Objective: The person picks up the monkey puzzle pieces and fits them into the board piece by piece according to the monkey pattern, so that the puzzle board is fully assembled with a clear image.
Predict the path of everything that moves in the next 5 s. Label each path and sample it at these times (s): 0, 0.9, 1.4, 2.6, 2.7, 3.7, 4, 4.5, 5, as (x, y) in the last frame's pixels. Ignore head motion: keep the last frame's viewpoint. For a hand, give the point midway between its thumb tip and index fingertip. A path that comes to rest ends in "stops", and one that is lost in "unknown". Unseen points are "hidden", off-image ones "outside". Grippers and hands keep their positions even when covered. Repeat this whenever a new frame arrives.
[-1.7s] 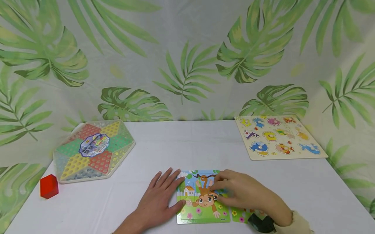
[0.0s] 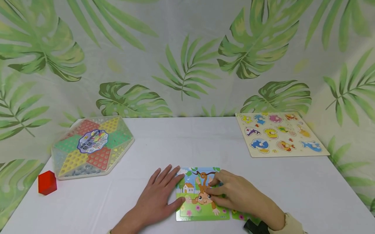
right hand: (211, 193) (213, 193) (214, 192) (213, 193) (213, 193) (218, 194) (226, 199) (232, 204) (236, 209)

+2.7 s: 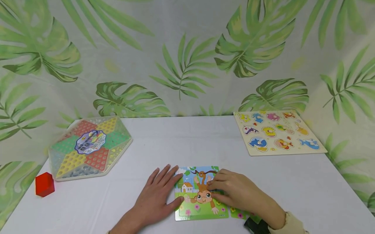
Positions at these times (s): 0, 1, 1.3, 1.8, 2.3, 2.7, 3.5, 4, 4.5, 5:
green corner jigsaw piece with yellow and pink flowers: (237, 211) (237, 211) (237, 211) (237, 211) (238, 208) (238, 208) (235, 205) (234, 202) (234, 201) (231, 196)
right hand: (212, 192) (216, 193) (225, 198) (231, 203) (235, 208) (236, 208) (233, 204) (232, 202) (232, 202) (228, 196)

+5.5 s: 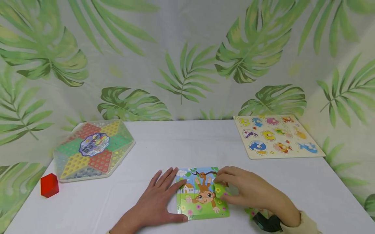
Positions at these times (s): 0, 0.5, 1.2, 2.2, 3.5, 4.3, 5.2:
green corner jigsaw piece with yellow and pink flowers: (221, 191) (211, 191) (201, 196) (193, 205) (188, 207) stops
right hand: (219, 189) (208, 190) (199, 195) (191, 206) (190, 209) (190, 211) (233, 194)

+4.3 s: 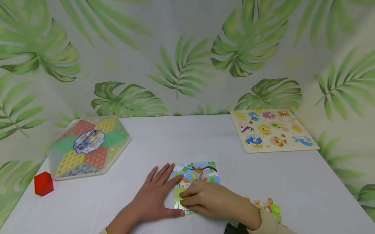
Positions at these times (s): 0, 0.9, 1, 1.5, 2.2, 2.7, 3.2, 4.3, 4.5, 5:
green jigsaw piece with pink flower and monkey chin: (257, 203) (257, 203) (257, 203) (257, 203) (257, 203) (257, 203) (257, 204) (251, 203) (248, 203) (242, 201)
right hand: (187, 206) (229, 188) (233, 187) (240, 188) (245, 197) (245, 199) (247, 201) (246, 201) (245, 202) (239, 202)

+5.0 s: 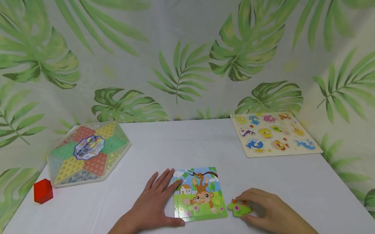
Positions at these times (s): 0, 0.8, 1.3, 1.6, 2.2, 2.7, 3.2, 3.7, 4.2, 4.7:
green jigsaw piece with pink flower and monkey chin: (240, 208) (226, 198) (217, 192) (211, 199) (202, 206) stops
right hand: (240, 208) (227, 197) (217, 191) (210, 198) (202, 208) (200, 211) (201, 211) (201, 211) (205, 205) (226, 202)

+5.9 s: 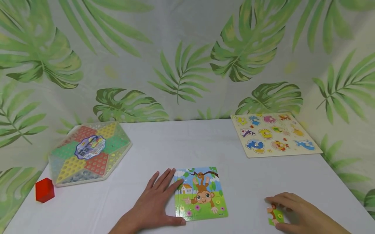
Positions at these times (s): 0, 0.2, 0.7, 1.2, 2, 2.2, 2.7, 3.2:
corner jigsaw piece with monkey arm and yellow flower: (275, 215) (275, 215) (274, 213) (255, 198) (216, 200) stops
right hand: (270, 211) (270, 212) (270, 210) (253, 198) (215, 202) stops

